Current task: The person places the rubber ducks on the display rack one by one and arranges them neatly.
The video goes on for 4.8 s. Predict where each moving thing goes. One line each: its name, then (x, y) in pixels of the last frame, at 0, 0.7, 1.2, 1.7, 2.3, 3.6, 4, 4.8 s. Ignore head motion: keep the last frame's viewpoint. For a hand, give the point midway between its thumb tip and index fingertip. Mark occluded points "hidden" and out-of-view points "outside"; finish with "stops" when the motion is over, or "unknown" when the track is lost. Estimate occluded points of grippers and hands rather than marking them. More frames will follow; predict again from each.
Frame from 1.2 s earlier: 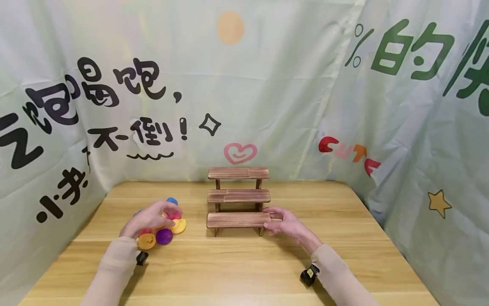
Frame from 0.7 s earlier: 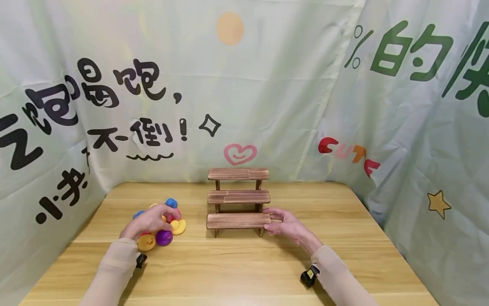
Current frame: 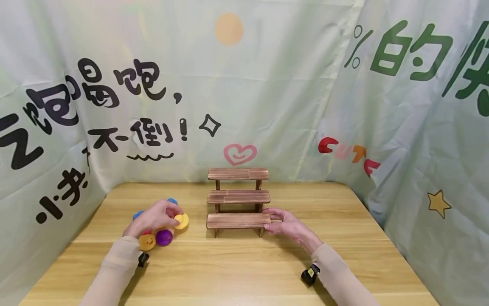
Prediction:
yellow rubber duck: (181, 221) (188, 205) (195, 190) (198, 180) (208, 177) (239, 172) (245, 171) (253, 170)
left hand: (184, 221) (193, 205) (200, 190) (203, 178) (214, 177) (247, 170) (253, 170) (262, 170)

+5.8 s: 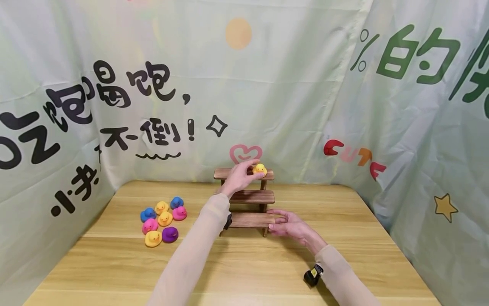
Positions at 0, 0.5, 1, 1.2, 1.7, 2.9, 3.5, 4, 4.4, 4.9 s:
left hand: (267, 168) (262, 169) (252, 173) (246, 173) (231, 182) (199, 196) (188, 215) (177, 230) (175, 233) (177, 236)

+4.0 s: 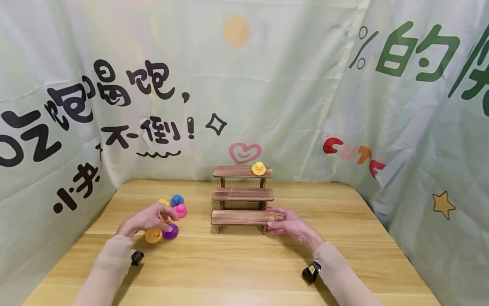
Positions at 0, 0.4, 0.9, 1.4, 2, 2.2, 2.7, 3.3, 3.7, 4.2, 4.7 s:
purple rubber duck: (170, 231) (170, 231) (171, 230) (176, 227) (183, 214) (186, 210) (193, 202) (202, 187) (206, 181) (211, 174) (222, 171)
left hand: (177, 227) (175, 231) (177, 233) (181, 227) (187, 214) (190, 210) (200, 204) (208, 186) (213, 180) (220, 172) (229, 168)

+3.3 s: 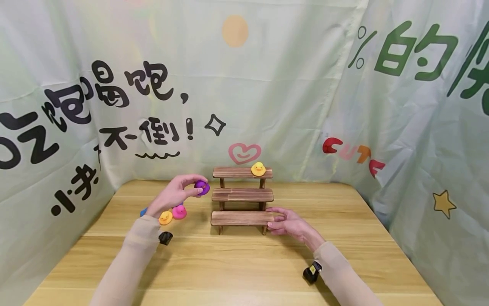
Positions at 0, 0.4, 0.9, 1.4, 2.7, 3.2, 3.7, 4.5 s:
purple rubber duck: (202, 188) (206, 182) (211, 174) (222, 172) (240, 169) stops
left hand: (208, 187) (212, 181) (219, 173) (228, 168) (247, 165) stops

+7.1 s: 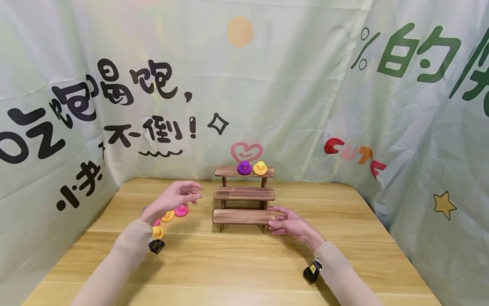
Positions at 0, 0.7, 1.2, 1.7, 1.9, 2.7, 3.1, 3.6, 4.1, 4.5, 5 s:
yellow rubber duck: (157, 233) (157, 233) (157, 233) (157, 233) (156, 234) (159, 235) (166, 228) (173, 215) (179, 207) (183, 201) (188, 194)
left hand: (204, 194) (186, 203) (175, 212) (165, 225) (162, 231) (165, 236) (170, 228) (177, 216) (183, 208) (187, 201) (193, 195)

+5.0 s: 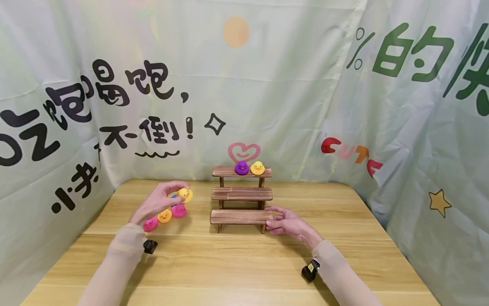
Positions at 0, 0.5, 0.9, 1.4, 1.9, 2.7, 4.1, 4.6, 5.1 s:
yellow rubber duck: (185, 195) (189, 189) (193, 183) (199, 178) (204, 174) (217, 169) (226, 168) stops
left hand: (190, 195) (196, 191) (201, 184) (206, 180) (210, 174) (223, 169) (231, 166) stops

